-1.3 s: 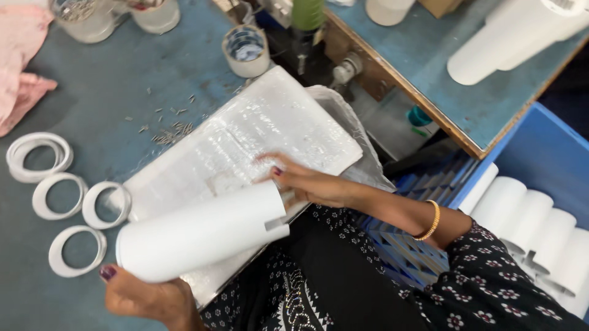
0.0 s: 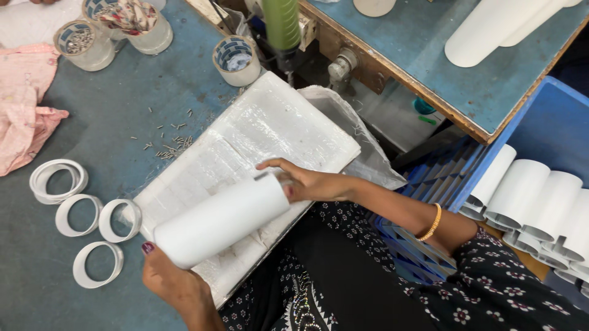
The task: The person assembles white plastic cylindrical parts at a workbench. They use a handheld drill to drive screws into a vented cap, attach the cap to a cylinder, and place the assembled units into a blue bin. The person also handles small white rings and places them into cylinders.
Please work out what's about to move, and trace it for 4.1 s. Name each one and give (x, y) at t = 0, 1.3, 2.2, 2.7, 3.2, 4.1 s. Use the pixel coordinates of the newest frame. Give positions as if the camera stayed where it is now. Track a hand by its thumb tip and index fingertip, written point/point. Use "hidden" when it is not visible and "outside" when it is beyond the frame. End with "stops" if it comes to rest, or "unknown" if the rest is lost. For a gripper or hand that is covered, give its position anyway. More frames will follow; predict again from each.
white notched plastic cylinder: (221, 221) (230, 227) (266, 215) (302, 160) (583, 178) hidden
small white plastic ring: hidden (163, 239) (201, 203) (153, 204) (156, 225) (162, 230)
left hand: (151, 248)/(173, 239) (149, 242)/(174, 230) (186, 213)/(206, 216) (129, 199)/(154, 208) (157, 208)/(161, 218) (185, 231)/(175, 233)
right hand: (281, 196)/(258, 167) (295, 228)/(258, 200) (295, 222)/(262, 188) (326, 192)/(311, 128) (566, 163)/outside (401, 179)/(401, 164)

